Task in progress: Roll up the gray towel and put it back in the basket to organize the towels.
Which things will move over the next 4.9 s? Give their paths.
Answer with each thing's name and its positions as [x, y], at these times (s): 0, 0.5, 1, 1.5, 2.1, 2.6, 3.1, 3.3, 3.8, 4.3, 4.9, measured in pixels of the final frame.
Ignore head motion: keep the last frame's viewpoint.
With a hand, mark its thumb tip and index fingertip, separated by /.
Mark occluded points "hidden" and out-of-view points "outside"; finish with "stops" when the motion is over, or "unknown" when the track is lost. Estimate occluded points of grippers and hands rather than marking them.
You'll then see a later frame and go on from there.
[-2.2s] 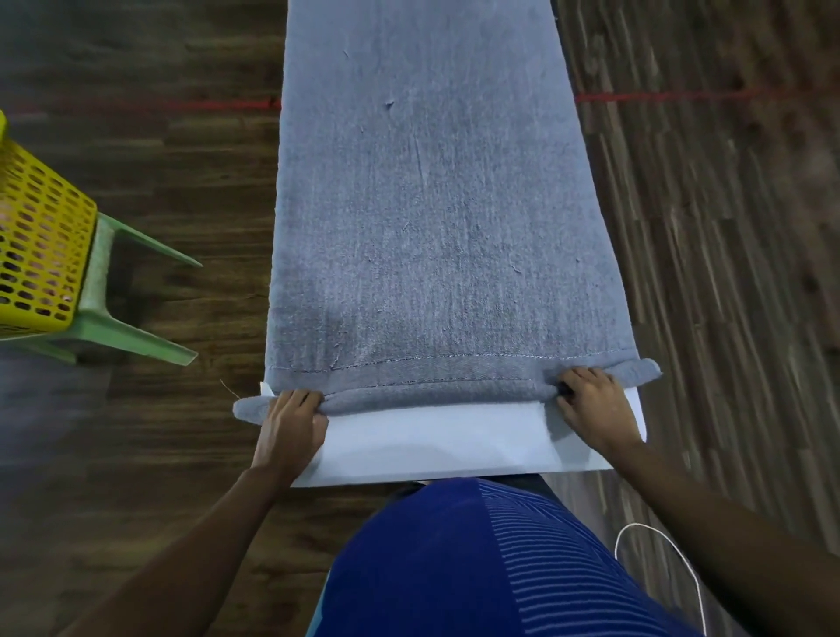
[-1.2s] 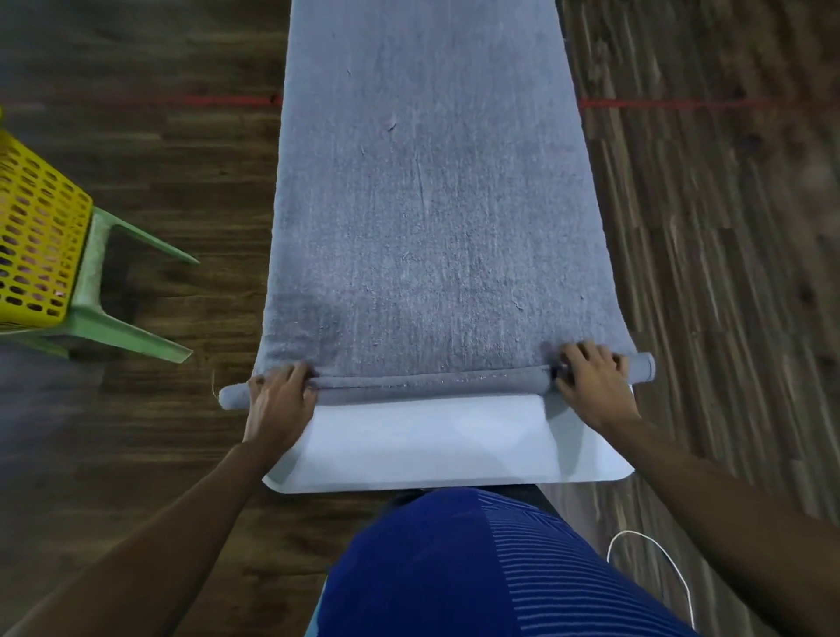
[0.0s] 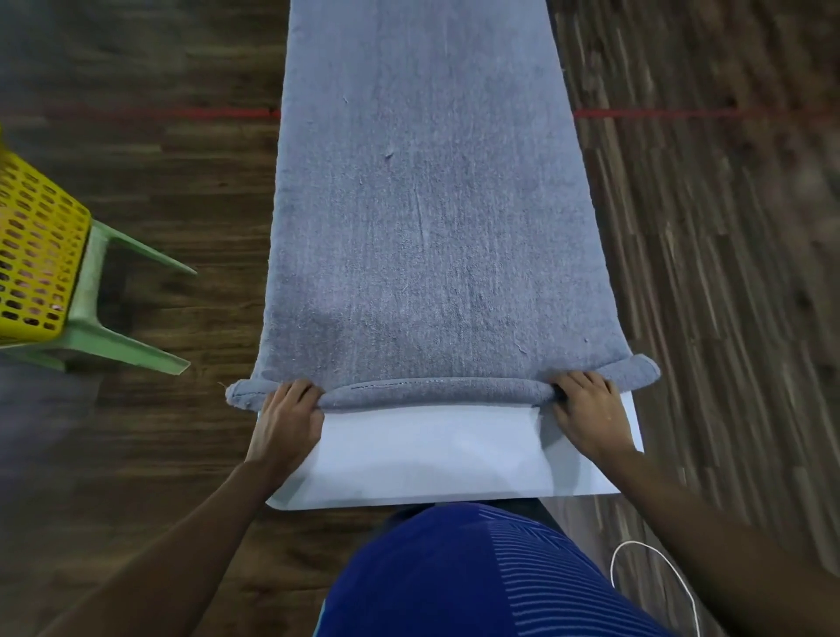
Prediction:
large gray towel: [436, 223] [437, 228] [435, 222] [437, 220] [436, 227] [435, 229] [436, 229] [435, 228] [437, 237] [437, 240] [439, 249]
left hand: [311, 411]/[316, 403] [313, 421]/[316, 397] [309, 393]/[309, 381] [315, 390]/[314, 391] [320, 391]/[322, 403] [316, 418]/[318, 404] [314, 415]/[319, 379] [318, 398]/[319, 389] [321, 409]/[325, 382] [323, 386]/[324, 369] [322, 372]/[326, 366]
right hand: [561, 401]/[557, 389] [558, 419]/[556, 391] [565, 387]/[562, 374] [560, 387]/[552, 368] [557, 387]/[558, 381] [557, 400]/[552, 382] [554, 401]/[551, 369] [553, 389]/[550, 370] [556, 405]/[550, 372] [555, 376]/[551, 360] [560, 372]/[555, 364]

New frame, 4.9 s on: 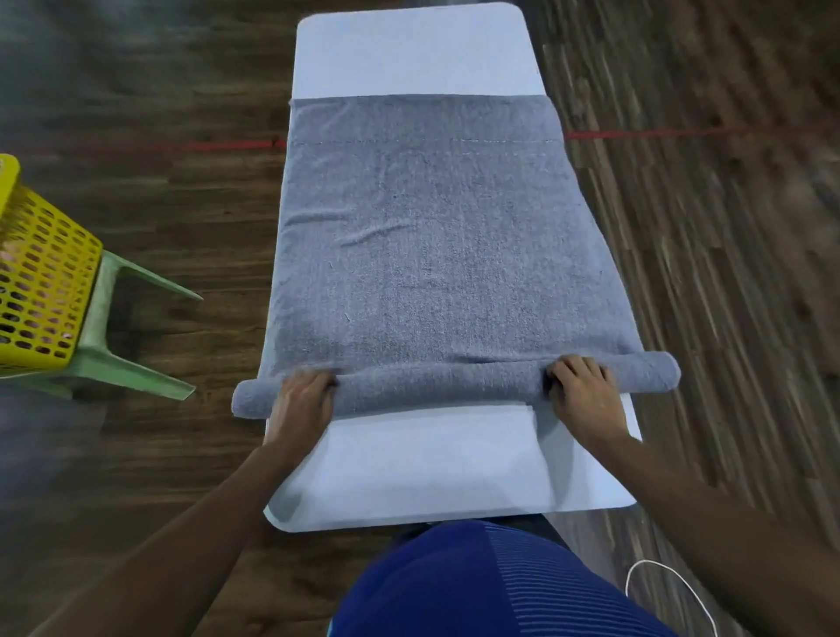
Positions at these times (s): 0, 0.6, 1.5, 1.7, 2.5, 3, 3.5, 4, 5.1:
large gray towel: [438, 269] [440, 280] [440, 295] [438, 309] [441, 314] [442, 326] [442, 323] [444, 340] [447, 347]
left hand: [327, 392]/[331, 386] [330, 384]/[328, 377] [341, 419]/[344, 386] [343, 398]/[338, 398] [327, 389]/[325, 371] [340, 395]/[337, 386] [330, 401]/[335, 379] [334, 407]/[332, 364] [341, 373]/[337, 345]
right hand: [561, 386]/[555, 378] [560, 374]/[556, 361] [556, 408]/[553, 371] [551, 389]/[546, 377] [554, 372]/[557, 358] [542, 380]/[545, 365] [550, 388]/[546, 362] [541, 398]/[539, 358] [522, 356]/[537, 333]

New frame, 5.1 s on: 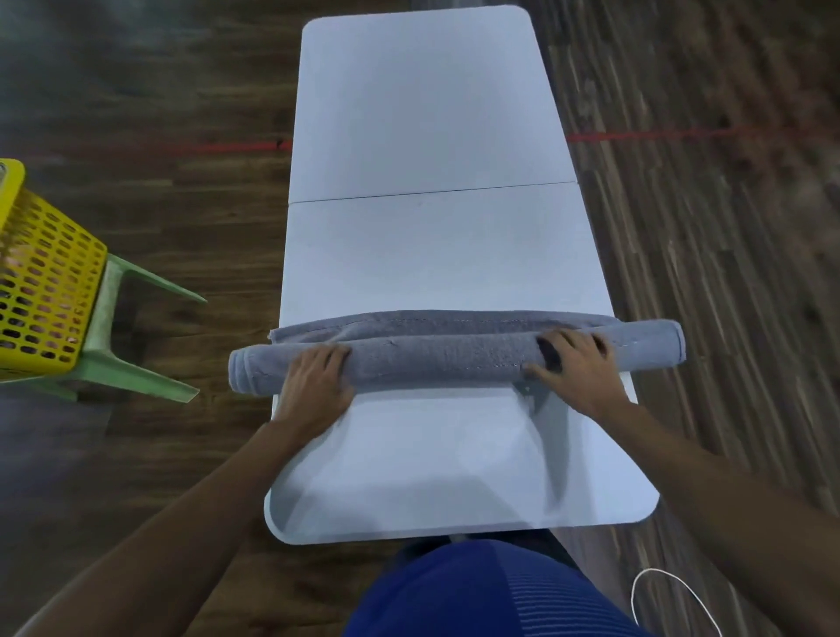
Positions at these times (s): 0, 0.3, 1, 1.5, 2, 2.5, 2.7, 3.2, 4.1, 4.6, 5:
large gray towel: [453, 357] [450, 369] [447, 326] [461, 357] [456, 367] [413, 362] [304, 391] outside outside outside outside
left hand: [345, 384]/[341, 355] [343, 383]/[342, 372] [367, 343]/[342, 347] [450, 378]/[435, 384] [378, 410]/[361, 383] [319, 445]/[286, 422] [213, 481]/[177, 465] outside outside outside outside
right hand: [529, 367]/[544, 343] [541, 381]/[542, 363] [522, 346]/[539, 338] [480, 353]/[505, 358] [428, 385]/[502, 339] [400, 382]/[422, 327] [286, 410]/[304, 350] outside outside outside outside

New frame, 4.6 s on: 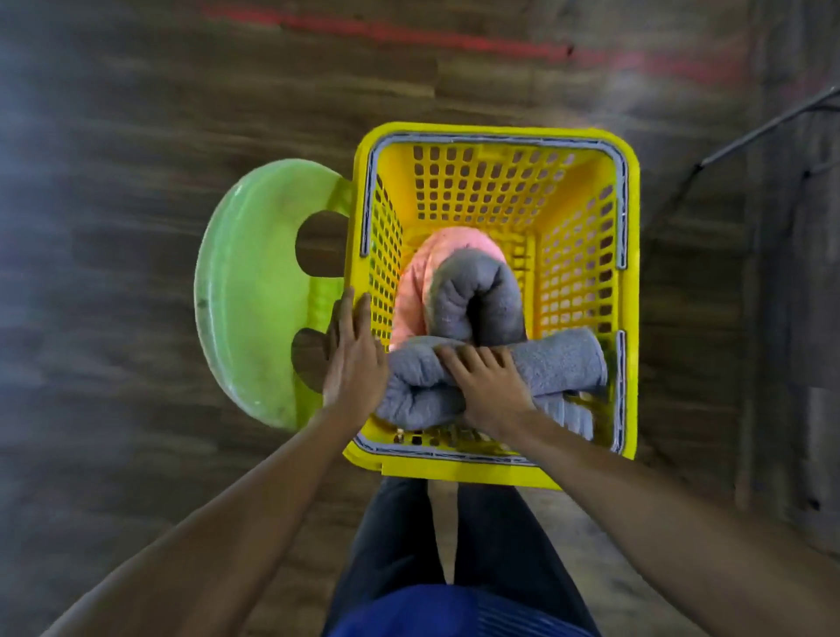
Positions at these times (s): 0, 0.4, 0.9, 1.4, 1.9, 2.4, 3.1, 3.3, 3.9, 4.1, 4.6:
large gray towel: [486, 381] [471, 381] [471, 381] [471, 381] [476, 383] [481, 390] [482, 365] [473, 377] [476, 411] stops
rolled gray towel: [475, 297] [475, 297] [471, 288] [479, 287] [488, 288] [506, 285] [505, 200] [490, 230] [487, 356] [490, 357] [475, 383]
left hand: [376, 339]/[365, 295] [371, 322]/[364, 283] [379, 322]/[365, 271] [377, 322]/[364, 270] [447, 375]/[437, 314] [452, 389]/[440, 360] [460, 372]/[440, 330] [442, 349]/[428, 329] [351, 304]/[339, 280] [361, 305]/[343, 268] [413, 279]/[411, 259]
right hand: [462, 418]/[447, 348] [436, 339]/[487, 288] [439, 290]/[517, 272] [461, 285]/[512, 280] [467, 292]/[521, 280] [487, 288]/[545, 275] [495, 220]/[564, 160] [484, 243]/[514, 146] [436, 413]/[414, 357] [425, 416]/[413, 356] [434, 243]/[501, 220]

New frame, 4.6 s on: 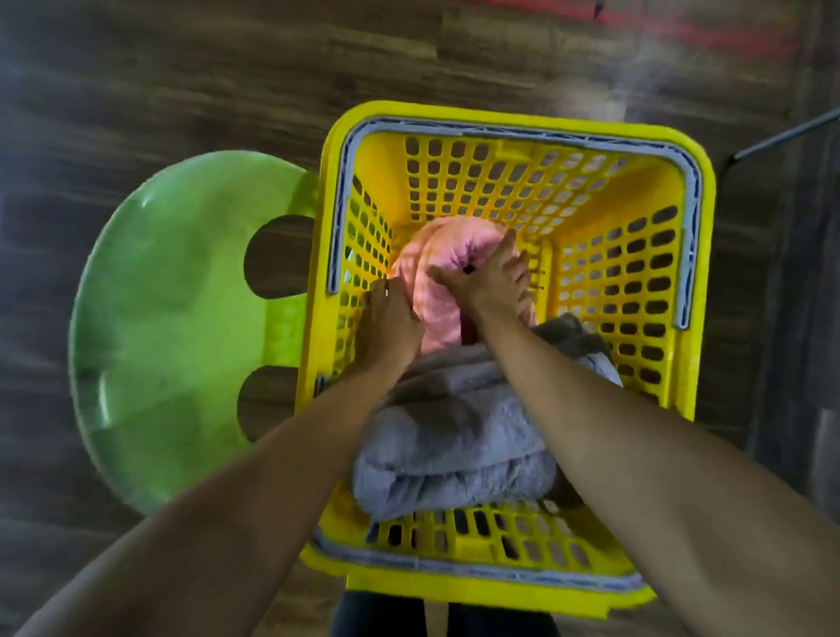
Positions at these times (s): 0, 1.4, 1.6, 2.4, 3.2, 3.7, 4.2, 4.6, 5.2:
rolled light pink towel: [462, 278] [506, 280] [520, 256] [562, 603] [480, 439] stops
rolled salmon pink towel: [404, 263] [404, 263] [404, 263] [404, 263] [404, 263] [459, 253] [466, 257] [454, 271] [451, 217]
left hand: [402, 308]/[400, 280] [425, 367]/[416, 365] [432, 370]/[427, 360] [323, 418]/[325, 364] [385, 340]/[397, 322] [443, 277]/[397, 248] [444, 278]/[436, 272] [456, 338]/[442, 315] [484, 370]/[457, 354]
right hand: [430, 263]/[517, 235] [493, 268]/[571, 243] [511, 246]/[601, 224] [480, 588]/[405, 377] [452, 322]/[462, 315] [479, 270]/[528, 243] [459, 257]/[503, 247] [433, 268]/[504, 235] [432, 235]/[511, 176]

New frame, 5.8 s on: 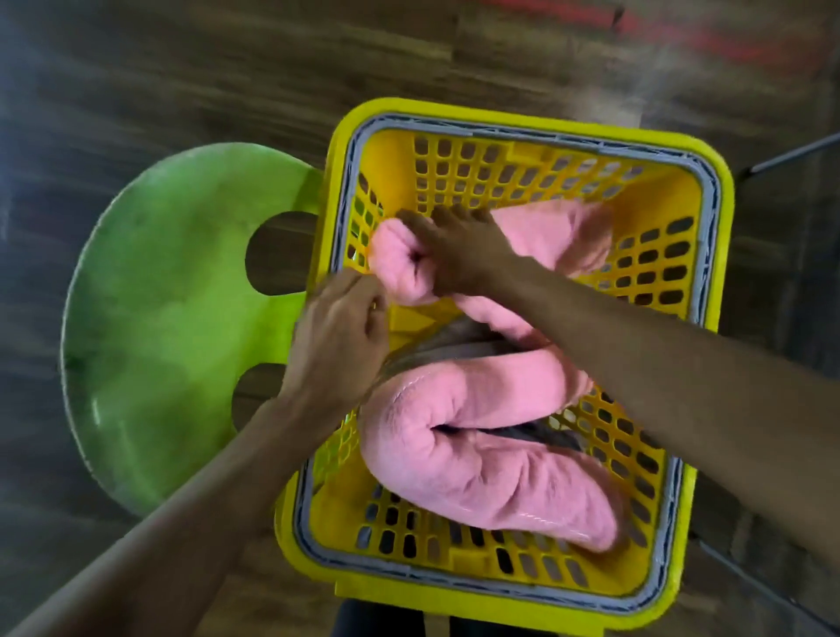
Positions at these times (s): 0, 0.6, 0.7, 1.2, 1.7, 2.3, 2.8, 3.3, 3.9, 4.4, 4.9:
rolled gray towel: [459, 344] [459, 344] [459, 344] [459, 344] [459, 344] [459, 344] [459, 344] [453, 423] [458, 415] [496, 257] [499, 252]
rolled light pink towel: [483, 440] [483, 440] [483, 440] [483, 440] [483, 440] [492, 386] [492, 261] [491, 273] stops
rolled salmon pink towel: [492, 256] [483, 267] [478, 267] [479, 267] [502, 292] [502, 292] hidden hidden hidden hidden hidden
left hand: [367, 306]/[382, 302] [362, 282]/[362, 214] [361, 283]/[363, 216] [360, 283]/[361, 219] [364, 281]/[365, 221] [346, 269]/[349, 208] [325, 256]/[321, 210] stops
right hand: [433, 281]/[407, 213] [477, 307]/[486, 231] [478, 297]/[484, 239] [475, 288]/[483, 238] [486, 550]/[486, 396] [469, 418]/[498, 317] [474, 277]/[472, 217] [467, 499]/[471, 370] [457, 441]/[463, 380] [493, 272]/[498, 192] [470, 331]/[489, 276]

